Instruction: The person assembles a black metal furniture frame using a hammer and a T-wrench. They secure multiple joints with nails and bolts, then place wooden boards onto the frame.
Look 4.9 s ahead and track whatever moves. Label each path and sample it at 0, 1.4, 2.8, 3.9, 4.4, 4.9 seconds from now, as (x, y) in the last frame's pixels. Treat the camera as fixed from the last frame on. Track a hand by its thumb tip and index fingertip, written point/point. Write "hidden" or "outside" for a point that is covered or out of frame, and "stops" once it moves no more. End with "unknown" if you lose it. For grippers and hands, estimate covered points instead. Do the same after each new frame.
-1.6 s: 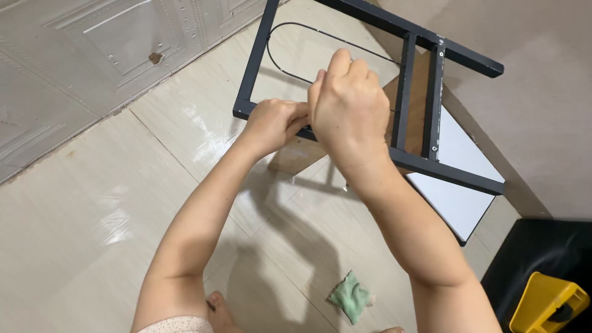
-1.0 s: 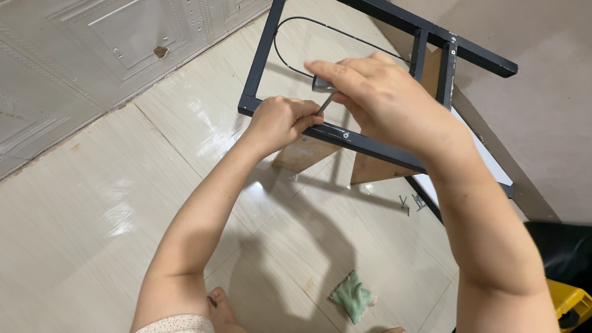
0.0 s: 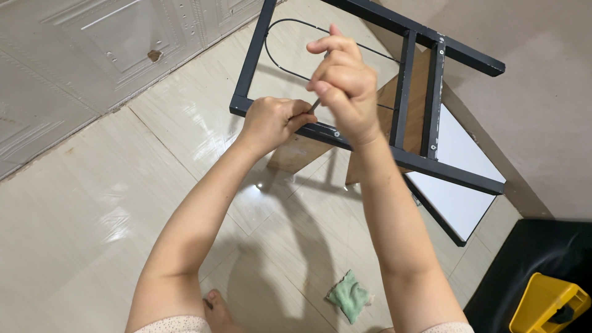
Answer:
silver T-handle socket wrench: (316, 102) (322, 86) (330, 70) (332, 75) (335, 95) (337, 74)
right hand: (319, 87)/(317, 97) (316, 91)/(312, 82) (321, 79)/(344, 71) (333, 85)/(348, 78) (332, 75)/(336, 79) (330, 91)/(347, 56)

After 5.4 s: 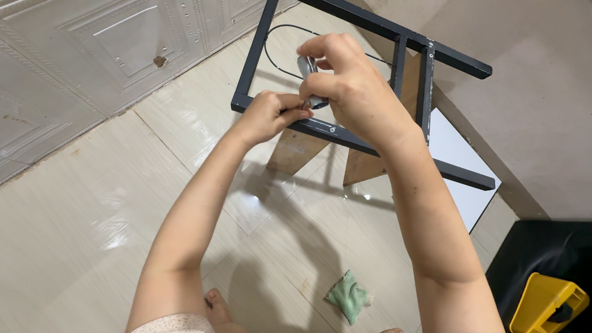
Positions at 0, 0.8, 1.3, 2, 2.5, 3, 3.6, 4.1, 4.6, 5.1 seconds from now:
silver T-handle socket wrench: (310, 79) (314, 76) (326, 78) (323, 74) (318, 89) (316, 77) (318, 86) (319, 73) (295, 51) (278, 39)
left hand: (309, 115)/(310, 109) (311, 113)/(306, 108) (313, 117)/(299, 111) (308, 112)/(306, 109) (309, 114)/(298, 111) (317, 116)/(296, 109) (309, 109)/(307, 108) (316, 112)/(294, 107) (311, 98)/(288, 99) (297, 91)/(274, 96)
right hand: (316, 81)/(306, 93) (320, 84)/(316, 56) (312, 84)/(342, 85) (313, 77)/(336, 53) (325, 96)/(308, 61) (328, 84)/(317, 58) (349, 88)/(327, 38) (304, 125)/(307, 111) (296, 121)/(303, 115) (296, 118)/(307, 117)

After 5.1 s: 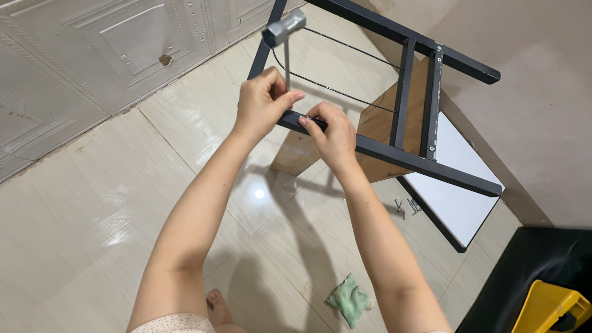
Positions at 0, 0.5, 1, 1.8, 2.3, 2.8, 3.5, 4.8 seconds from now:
right hand: (302, 120)/(312, 120) (296, 125)/(311, 112) (298, 129)/(303, 111) (295, 120)/(307, 120) (295, 120)/(309, 120) (291, 123)/(311, 118) (295, 119)/(307, 120) (304, 116)/(299, 110)

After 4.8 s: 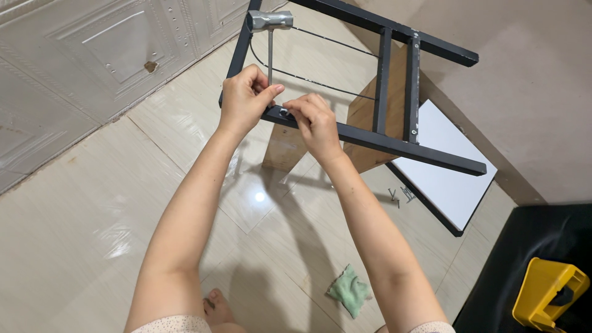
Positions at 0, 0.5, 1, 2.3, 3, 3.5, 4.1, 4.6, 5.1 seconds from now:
silver T-handle socket wrench: (270, 33) (269, 36) (318, 66) (374, 179) (430, 170) (381, 101) (335, 76) stops
long silver screw: (286, 111) (305, 105) (368, 149) (381, 181) hidden hidden hidden hidden hidden
left hand: (282, 86)/(265, 91) (281, 87)/(265, 93) (321, 114)/(304, 117) (365, 201)/(359, 201) (404, 182)/(396, 176) (351, 128)/(356, 119) (312, 104)/(315, 99) (313, 104)/(314, 99) (315, 109)/(312, 104)
right hand: (291, 110)/(286, 104) (314, 98)/(311, 91) (378, 162)/(377, 160) (386, 185)/(382, 183) (411, 179)/(406, 173) (368, 116)/(360, 113) (333, 92)/(325, 82) (330, 90)/(322, 80) (360, 63)/(362, 45)

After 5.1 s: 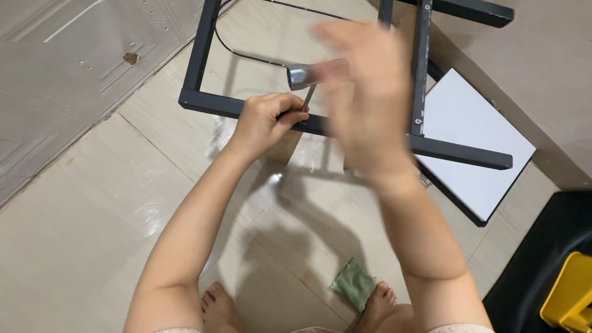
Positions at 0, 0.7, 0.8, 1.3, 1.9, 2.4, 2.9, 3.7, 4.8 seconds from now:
silver T-handle socket wrench: (311, 81) hidden hidden hidden (300, 67) hidden hidden (305, 86) (303, 98)
right hand: (333, 72)/(334, 48) (278, 88)/(291, 91) (278, 93)/(295, 96) (310, 104)/(327, 116) (296, 69)/(291, 52) (273, 85)/(276, 64) (276, 101)/(302, 109) (320, 88)/(294, 72) (330, 87)/(304, 83)

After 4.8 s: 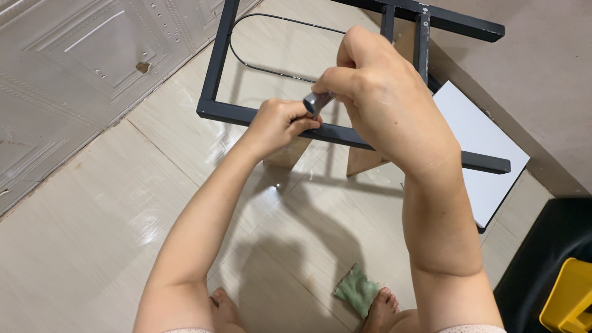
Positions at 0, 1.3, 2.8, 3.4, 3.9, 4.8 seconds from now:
silver T-handle socket wrench: (316, 103) (318, 89) (312, 91) (318, 94) (302, 108) (314, 84)
left hand: (316, 124)/(316, 119) (317, 128)/(310, 120) (296, 139)/(290, 121) stops
right hand: (346, 93)/(323, 88) (333, 93)/(313, 81) (319, 105)/(308, 81) (325, 99)/(312, 88) (332, 99)/(300, 91) (316, 106)/(312, 95)

